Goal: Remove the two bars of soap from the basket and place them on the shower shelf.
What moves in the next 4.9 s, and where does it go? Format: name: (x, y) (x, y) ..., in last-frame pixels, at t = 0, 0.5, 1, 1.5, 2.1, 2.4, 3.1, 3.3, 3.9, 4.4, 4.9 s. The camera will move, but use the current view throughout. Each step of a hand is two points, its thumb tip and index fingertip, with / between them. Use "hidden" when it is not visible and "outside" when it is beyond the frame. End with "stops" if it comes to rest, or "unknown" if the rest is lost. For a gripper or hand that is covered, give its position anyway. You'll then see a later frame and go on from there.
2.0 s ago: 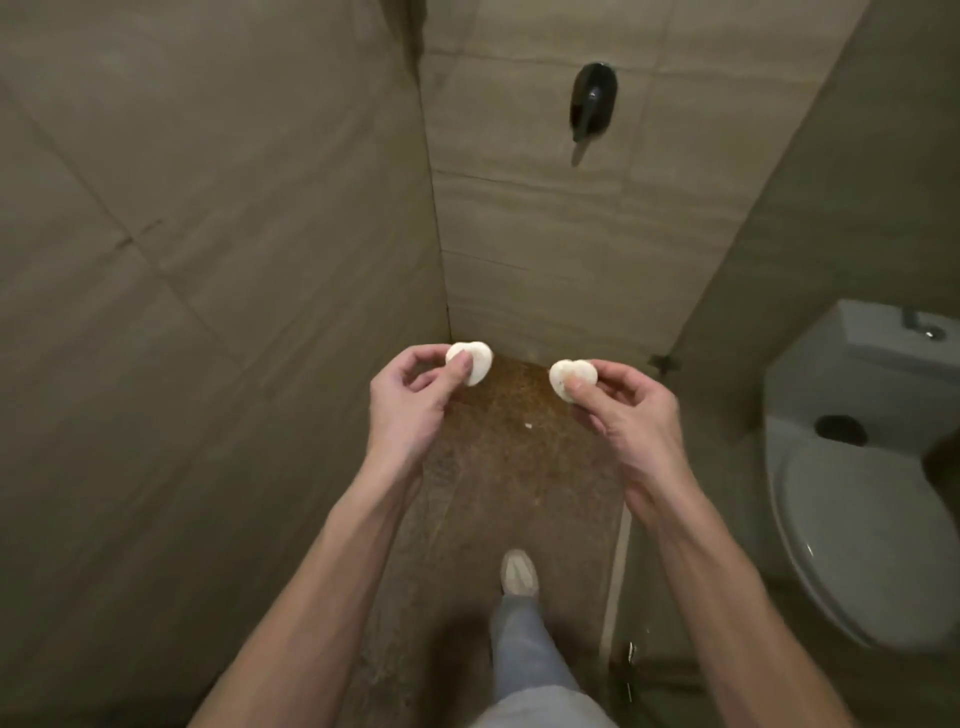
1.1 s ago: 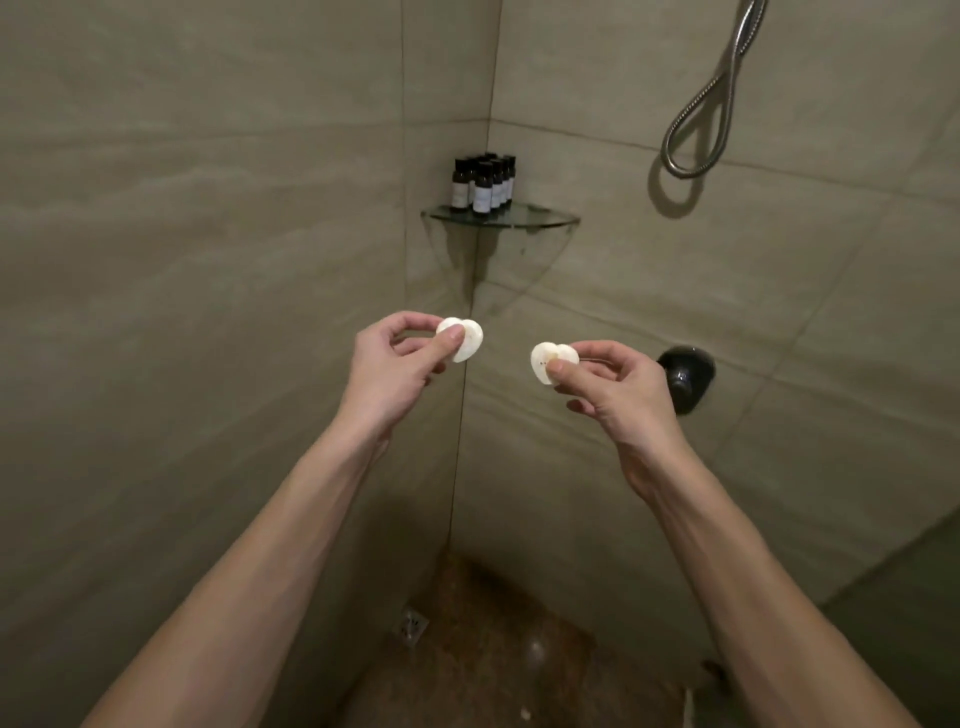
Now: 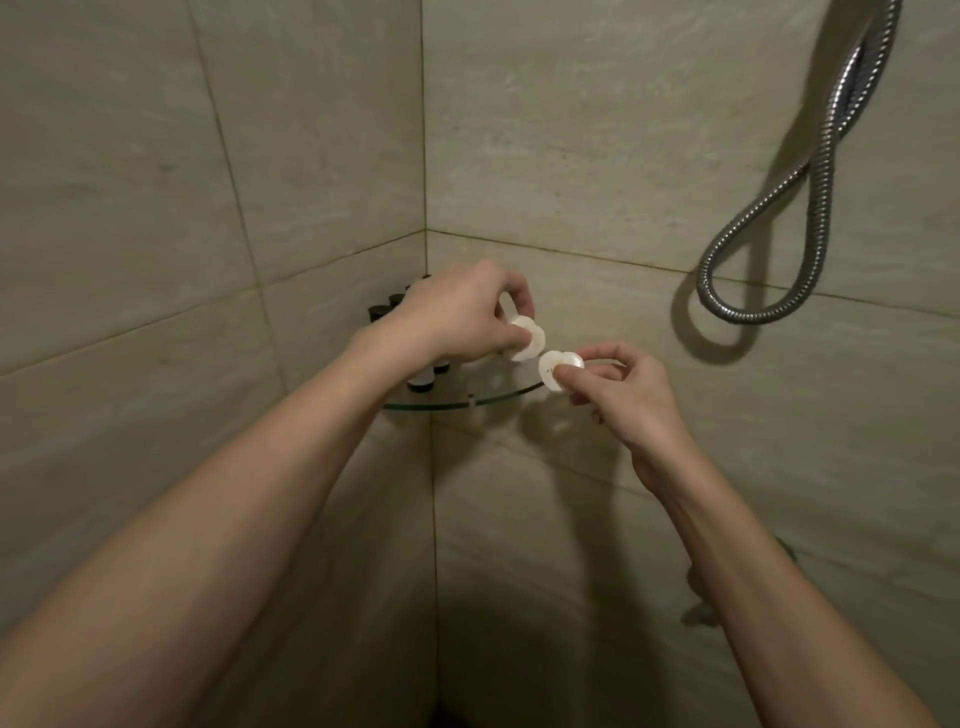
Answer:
small white soap bar: (523, 338) (507, 346) (502, 351) (507, 345) (495, 351) (495, 351) hidden hidden hidden hidden hidden
small white soap bar: (561, 371) (535, 355) (535, 358) (531, 353) (530, 353) (530, 353) hidden hidden hidden hidden hidden
left hand: (533, 333)/(533, 318) (519, 335)/(516, 324) (512, 332)/(512, 330) (505, 333)/(494, 334) (607, 412)/(605, 393) (591, 627)/(594, 595) outside outside outside unknown
right hand: (558, 369)/(573, 358) (534, 345)/(551, 340) (536, 346)/(543, 333) (525, 354)/(534, 338) (582, 451)/(586, 450) (626, 655)/(625, 648) outside outside unknown

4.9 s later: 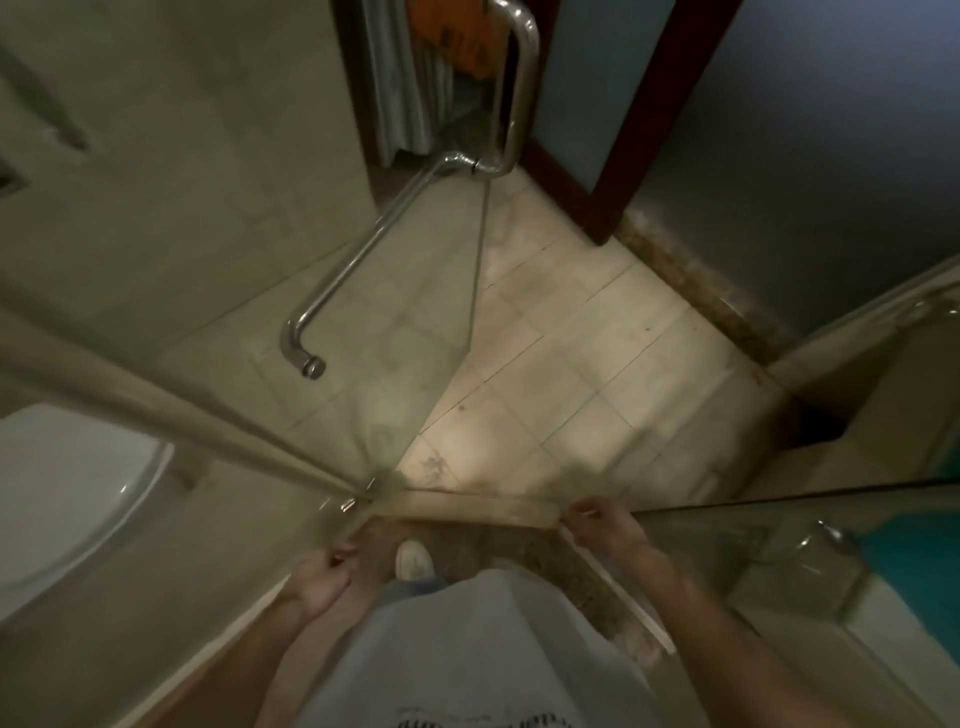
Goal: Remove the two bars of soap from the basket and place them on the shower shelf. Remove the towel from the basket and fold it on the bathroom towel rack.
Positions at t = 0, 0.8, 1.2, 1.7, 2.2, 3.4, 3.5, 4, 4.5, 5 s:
left hand: (351, 568)/(356, 566) (520, 312)/(519, 314) (593, 248)/(592, 251) (759, 238)/(753, 245) outside outside outside outside outside outside
right hand: (565, 515)/(566, 521) (644, 387)/(641, 394) (792, 319)/(787, 327) (784, 379)/(778, 381) outside outside outside outside outside outside

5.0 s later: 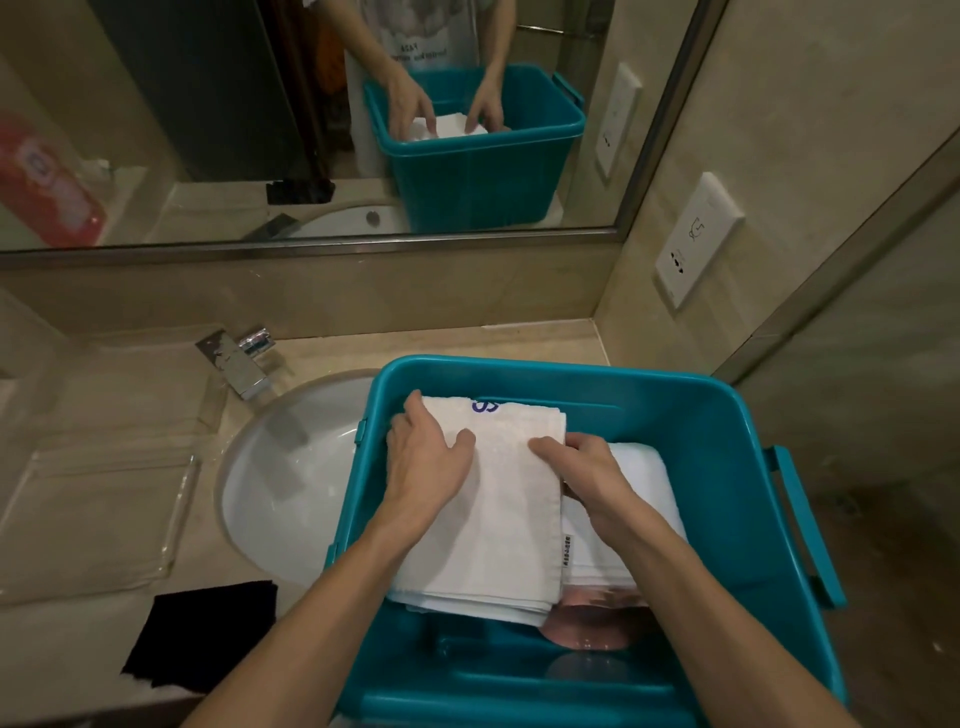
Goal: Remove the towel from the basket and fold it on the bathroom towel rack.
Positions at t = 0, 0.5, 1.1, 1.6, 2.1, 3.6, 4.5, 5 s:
white towel with blue logo: (487, 500) (494, 470) (483, 313) (564, 299) hidden hidden hidden hidden
left hand: (464, 429)/(416, 389) (448, 399)/(441, 389) (398, 243)/(394, 220) (512, 140)/(521, 116) unknown
right hand: (532, 443)/(532, 454) (550, 413)/(538, 411) (567, 263)/(554, 238) (743, 279)/(755, 240) unknown

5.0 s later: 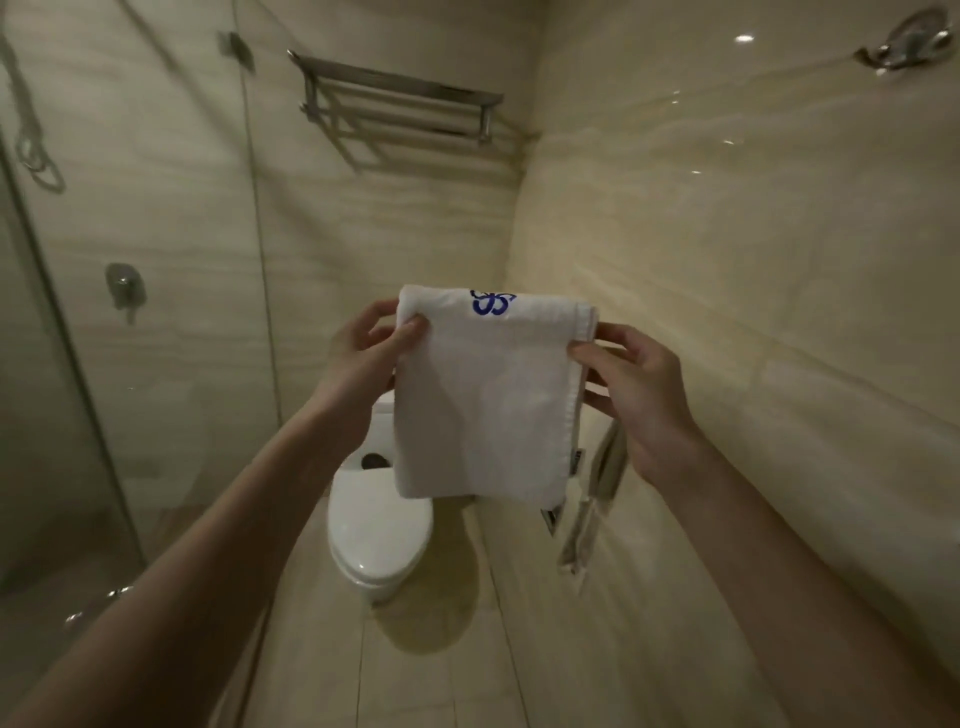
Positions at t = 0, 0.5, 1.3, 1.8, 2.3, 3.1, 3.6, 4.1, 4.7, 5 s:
white towel with blue logo: (490, 395) (406, 238) (349, 125) (330, 79) (325, 51) (336, 46) (334, 53) (332, 60) (330, 70) hidden
left hand: (420, 319)/(423, 312) (355, 177)/(356, 173) (315, 72)/(313, 67) (299, 30)/(299, 25) outside (310, 15)/(308, 20) unknown
right hand: (573, 347)/(577, 331) (463, 204)/(465, 194) (387, 98)/(386, 92) (360, 49)/(362, 45) (355, 20)/(357, 16) (360, 28)/(363, 30) unknown

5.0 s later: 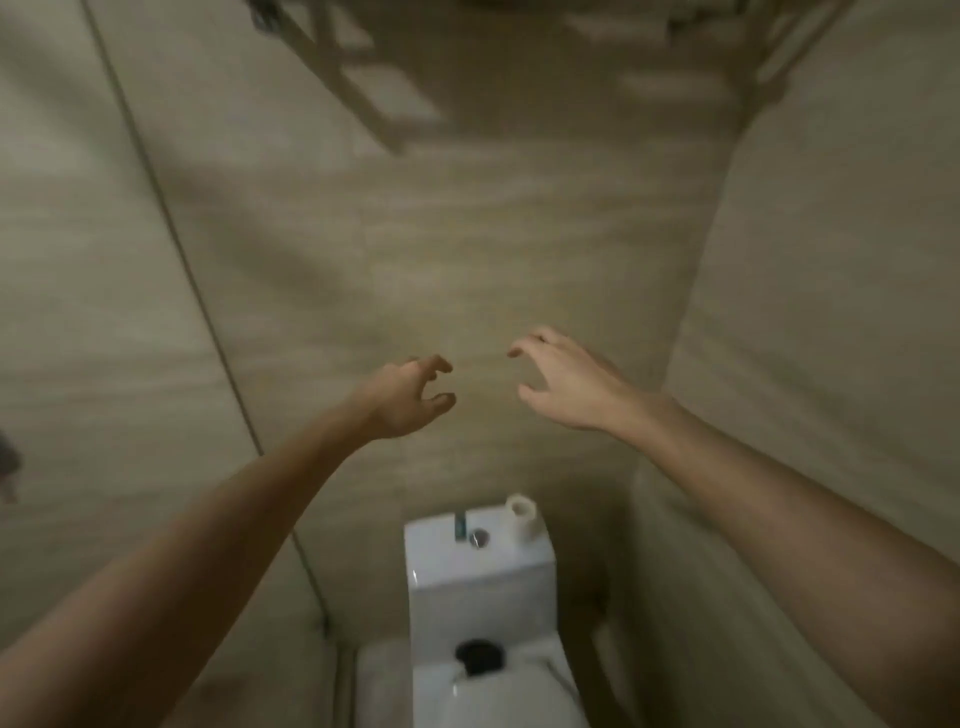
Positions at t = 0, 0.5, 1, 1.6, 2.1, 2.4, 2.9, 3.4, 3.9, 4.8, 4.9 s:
left hand: (453, 397)/(445, 368) outside outside outside outside outside unknown
right hand: (517, 384)/(512, 350) outside outside outside unknown

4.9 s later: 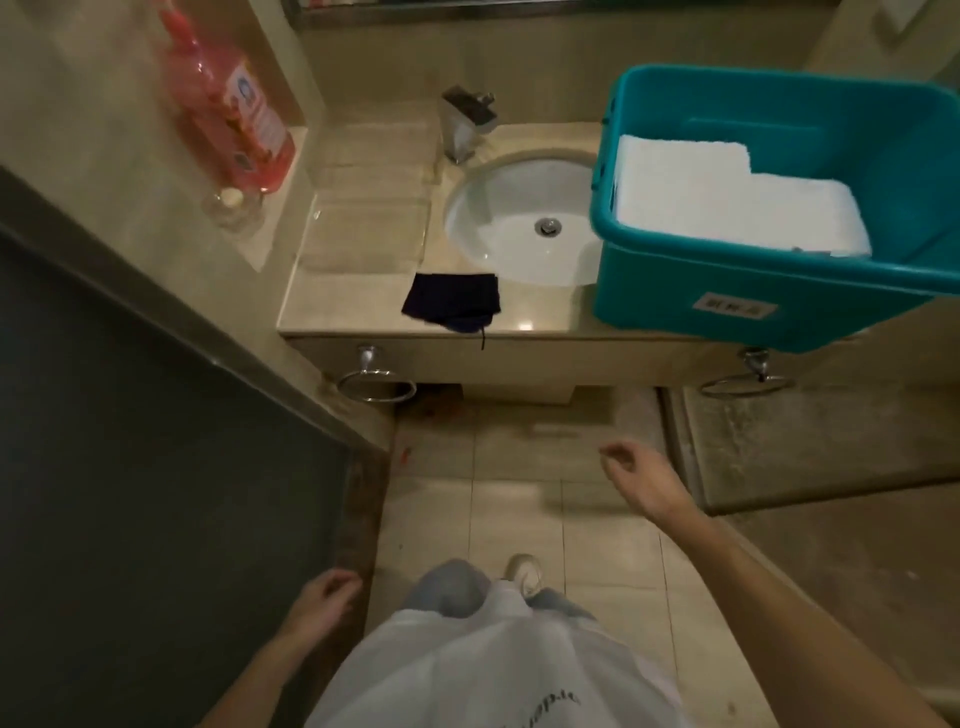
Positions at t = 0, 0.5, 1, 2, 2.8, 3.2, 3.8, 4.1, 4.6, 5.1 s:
plain white folded towel: (682, 189) (682, 189) (682, 189) (680, 213) (735, 205) (740, 201) (779, 121) (858, 69) outside hidden
left hand: (357, 588)/(361, 583) (532, 178)/(540, 174) (691, 170)/(700, 150) (694, 162)/(698, 129) (726, 124)/(699, 132) (718, 143)/(706, 142) (754, 57)/(750, 61) outside outside unknown
right hand: (605, 464)/(601, 452) (684, 172)/(682, 162) (743, 171)/(760, 169) (721, 151)/(724, 158) (791, 166)/(790, 165) (801, 151)/(805, 155) (866, 87)/(883, 78) outside outside unknown

